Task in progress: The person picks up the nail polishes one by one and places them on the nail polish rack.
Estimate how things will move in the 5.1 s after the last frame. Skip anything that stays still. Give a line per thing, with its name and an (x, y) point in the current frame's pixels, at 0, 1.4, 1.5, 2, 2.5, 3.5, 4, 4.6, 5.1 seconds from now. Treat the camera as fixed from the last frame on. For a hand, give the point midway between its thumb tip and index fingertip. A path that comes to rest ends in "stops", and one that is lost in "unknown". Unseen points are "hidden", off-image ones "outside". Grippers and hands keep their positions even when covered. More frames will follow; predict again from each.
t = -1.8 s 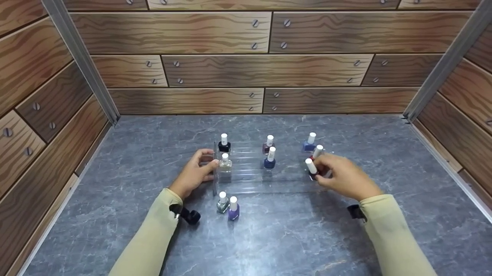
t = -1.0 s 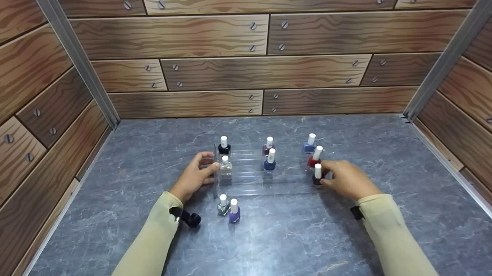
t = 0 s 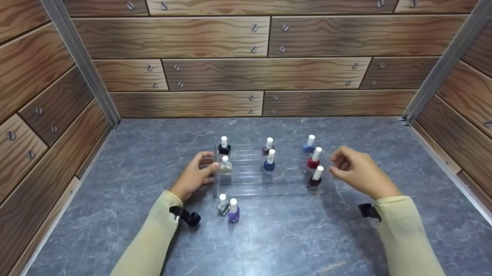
purple nail polish bottle: (234, 211) (234, 211) (234, 211) (234, 211) (234, 211) (234, 209) (237, 208) (250, 203) (271, 178)
right hand: (334, 169) (323, 167) (322, 168) (317, 173) (261, 207) (236, 213) (240, 212) (258, 208) (277, 184)

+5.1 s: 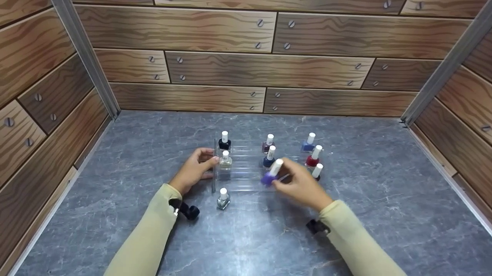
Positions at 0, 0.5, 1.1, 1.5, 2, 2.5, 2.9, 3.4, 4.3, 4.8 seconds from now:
purple nail polish bottle: (271, 174) (293, 159) (295, 158) (296, 160) (286, 166) (271, 173) (268, 176) stops
right hand: (278, 181) (297, 167) (302, 165) (301, 167) (291, 172) (278, 180) (275, 183) (282, 181) (306, 177) (304, 182)

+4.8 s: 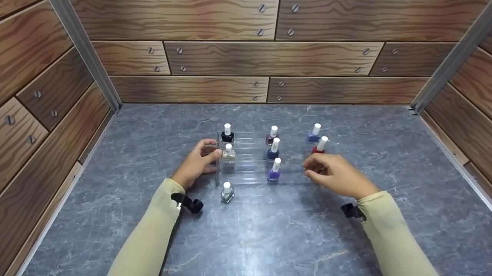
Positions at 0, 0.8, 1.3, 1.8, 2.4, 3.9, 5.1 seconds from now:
silver-green glitter nail polish bottle: (227, 192) (227, 192) (227, 192) (227, 192) (228, 190) (239, 178) (227, 169)
right hand: (309, 174) (309, 177) (307, 183) (258, 201) (232, 193) (247, 184) (236, 170)

